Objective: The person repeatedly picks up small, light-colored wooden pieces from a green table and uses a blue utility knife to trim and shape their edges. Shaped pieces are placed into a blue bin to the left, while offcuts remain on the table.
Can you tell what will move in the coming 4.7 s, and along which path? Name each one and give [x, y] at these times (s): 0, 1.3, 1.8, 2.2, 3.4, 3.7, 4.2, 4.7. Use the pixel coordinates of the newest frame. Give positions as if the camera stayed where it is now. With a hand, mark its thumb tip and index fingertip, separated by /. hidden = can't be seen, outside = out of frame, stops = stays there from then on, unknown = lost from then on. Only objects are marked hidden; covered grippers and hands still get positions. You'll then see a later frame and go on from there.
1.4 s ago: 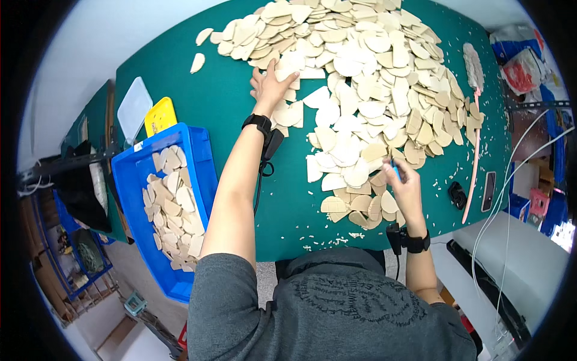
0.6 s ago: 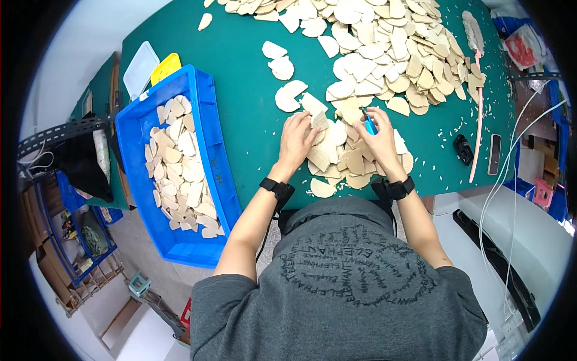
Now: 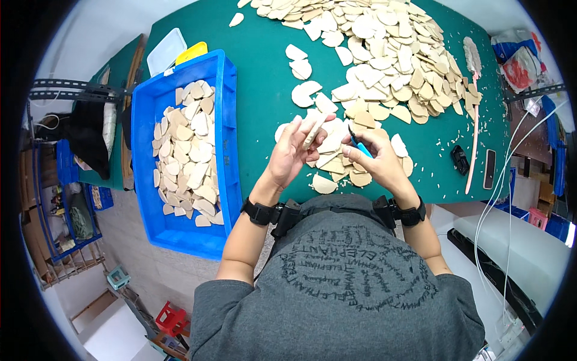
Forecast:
blue-handled cutters: [360, 146] [354, 156] [359, 153] [355, 161] [354, 160] [353, 159] [345, 144] [353, 146]
half-round wooden piece: [314, 132] [295, 152] hidden hidden hidden hidden hidden hidden
half-round wooden piece: hidden hidden [310, 154] [311, 152] [317, 161] [311, 160] [305, 172] [264, 166]
left hand: [300, 120]/[330, 121] [302, 151]/[297, 136] [310, 160]/[310, 142] [317, 156]/[312, 151] [327, 160]/[323, 144] [317, 157]/[313, 143] [314, 171]/[314, 156] [267, 162]/[266, 149]
right hand: [344, 150]/[344, 141] [337, 160]/[339, 154] [345, 157]/[347, 153] [340, 165]/[338, 156] [340, 167]/[340, 158] [340, 162]/[340, 157] [325, 160]/[328, 146] [336, 158]/[338, 148]

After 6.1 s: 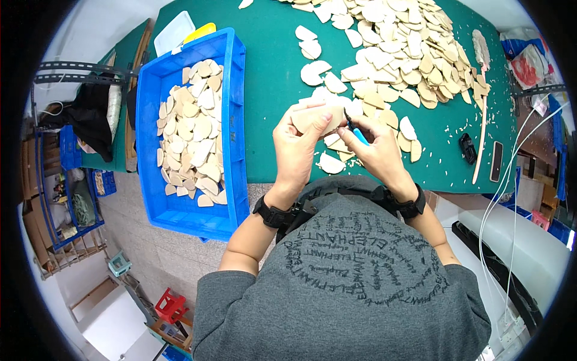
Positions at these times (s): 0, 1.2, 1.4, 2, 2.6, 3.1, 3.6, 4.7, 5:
blue-handled cutters: [355, 131] [355, 122] [370, 120] [371, 127] [362, 129] [361, 131] [366, 122] [396, 126] [370, 123]
half-round wooden piece: [318, 119] [293, 120] [232, 118] hidden hidden hidden hidden hidden hidden
half-round wooden piece: hidden hidden [308, 105] [317, 111] [326, 128] [326, 131] [270, 130] hidden hidden
left hand: [328, 114]/[321, 104] [300, 114]/[295, 105] [238, 114]/[224, 107] [322, 111]/[323, 107] [340, 126]/[341, 119] [341, 129]/[341, 119] [274, 124]/[280, 120] [328, 108]/[315, 101] [331, 99]/[327, 92]
right hand: [342, 133]/[342, 126] [339, 126]/[341, 126] [355, 123]/[356, 123] [358, 129]/[360, 123] [350, 133]/[350, 120] [354, 133]/[351, 128] [347, 130]/[349, 121] [387, 125]/[387, 117] [360, 126]/[357, 120]

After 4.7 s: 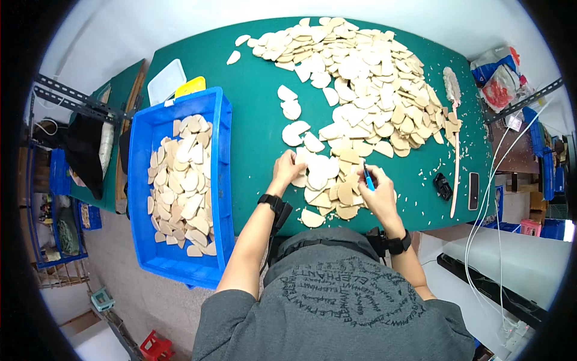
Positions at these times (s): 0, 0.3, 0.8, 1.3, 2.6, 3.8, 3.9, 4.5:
blue-handled cutters: [369, 180] [344, 182] [334, 185] [333, 184] [338, 187] [339, 172] [336, 173] [366, 169]
half-round wooden piece: [300, 161] [305, 167] [299, 177] [299, 177] hidden hidden hidden hidden
half-round wooden piece: hidden hidden hidden hidden [294, 172] [304, 184] [304, 186] hidden
left hand: [308, 165]/[295, 158] [308, 163]/[305, 156] [303, 173]/[299, 161] [305, 176]/[301, 165] [290, 171]/[285, 160] [292, 183]/[295, 173] [294, 185]/[298, 174] [281, 161]/[277, 147]
right hand: [361, 180]/[361, 172] [335, 185]/[332, 179] [324, 188]/[322, 181] [323, 186]/[323, 180] [327, 190]/[327, 183] [322, 176]/[321, 174] [319, 175]/[318, 175] [355, 166]/[352, 168]

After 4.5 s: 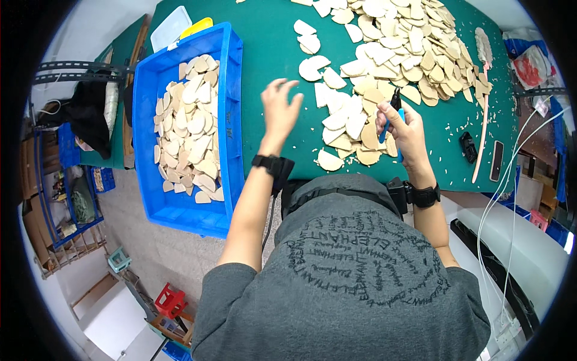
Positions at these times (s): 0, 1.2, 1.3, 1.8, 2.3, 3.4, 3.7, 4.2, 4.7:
blue-handled cutters: [396, 110] [369, 129] [369, 129] [370, 121] [395, 106] [362, 130] [363, 131] [361, 128] [379, 122]
half-round wooden piece: hidden [332, 121] [332, 122] [330, 123] [185, 116] hidden hidden hidden hidden
left hand: [298, 98]/[294, 82] [331, 121]/[330, 110] [333, 121]/[330, 110] [330, 120]/[326, 110] [203, 115]/[182, 111] [327, 116]/[329, 115] [332, 118]/[328, 119] [332, 118]/[328, 118] [197, 116]/[211, 104]
right hand: [383, 104]/[380, 107] [353, 131]/[352, 125] [353, 131]/[353, 126] [353, 122]/[352, 123] [385, 97]/[377, 104] [348, 132]/[348, 125] [348, 133]/[350, 124] [345, 131]/[348, 122] [360, 122]/[364, 125]

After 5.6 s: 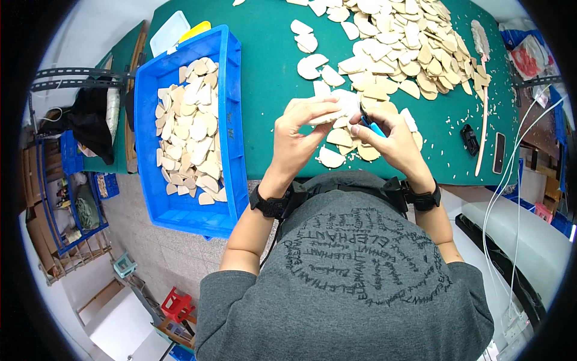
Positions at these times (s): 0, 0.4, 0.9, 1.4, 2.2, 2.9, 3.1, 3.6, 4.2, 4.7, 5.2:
blue-handled cutters: [371, 125] [368, 128] [369, 127] [366, 128] [383, 120] [371, 128] [369, 127] [364, 125] stops
half-round wooden piece: hidden hidden hidden hidden [340, 136] [338, 117] [337, 117] [334, 119] [333, 122] [325, 121] [324, 119]
left hand: [333, 122]/[339, 108] [328, 133]/[346, 118] [339, 136]/[332, 100] [334, 130]/[336, 107] [337, 139]/[325, 123] [323, 128]/[331, 113] [321, 126]/[330, 113] [318, 131]/[328, 117] [337, 135]/[324, 101] [333, 121]/[332, 110] [334, 119]/[333, 108]
right hand: [355, 130]/[353, 126] [353, 134]/[349, 131] [356, 130]/[355, 129] [352, 134]/[352, 128] [367, 122]/[372, 122] [355, 134]/[354, 132] [354, 132]/[352, 131] [350, 131]/[349, 130] stops

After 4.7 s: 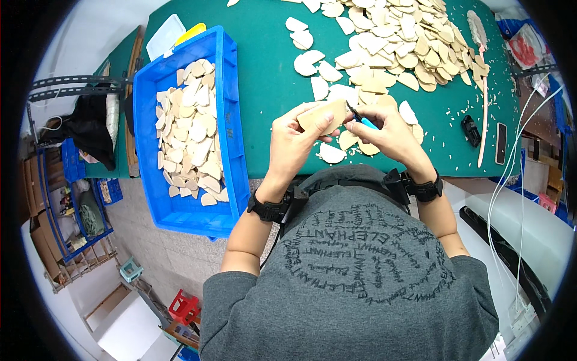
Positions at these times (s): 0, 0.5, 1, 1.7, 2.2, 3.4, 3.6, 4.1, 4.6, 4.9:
blue-handled cutters: [362, 119] [361, 117] [373, 114] [368, 137] [366, 131] [364, 119] [391, 115] [392, 121] [363, 112] [362, 113]
half-round wooden piece: [323, 116] [322, 114] [199, 117] hidden hidden hidden hidden hidden hidden hidden
half-round wooden piece: [332, 154] [332, 154] [332, 154] [331, 135] [327, 131] [310, 129] hidden hidden hidden hidden
half-round wooden piece: hidden hidden hidden hidden [347, 140] [347, 140] [347, 140] [359, 119] [333, 114] [331, 116]
left hand: [330, 115]/[329, 104] [331, 113]/[330, 103] [206, 117]/[190, 115] [335, 129]/[334, 122] [330, 125]/[327, 112] [311, 121]/[309, 114] [223, 108]/[209, 102] [356, 114]/[351, 110] [341, 115]/[336, 97] [340, 117]/[336, 100]
right hand: [349, 126]/[346, 122] [349, 123]/[348, 120] [357, 118]/[357, 120] [357, 143]/[356, 135] [352, 134]/[350, 125] [348, 124]/[351, 123] [378, 110]/[375, 111] [390, 114]/[381, 117] [358, 119]/[352, 114] [357, 121]/[352, 116]

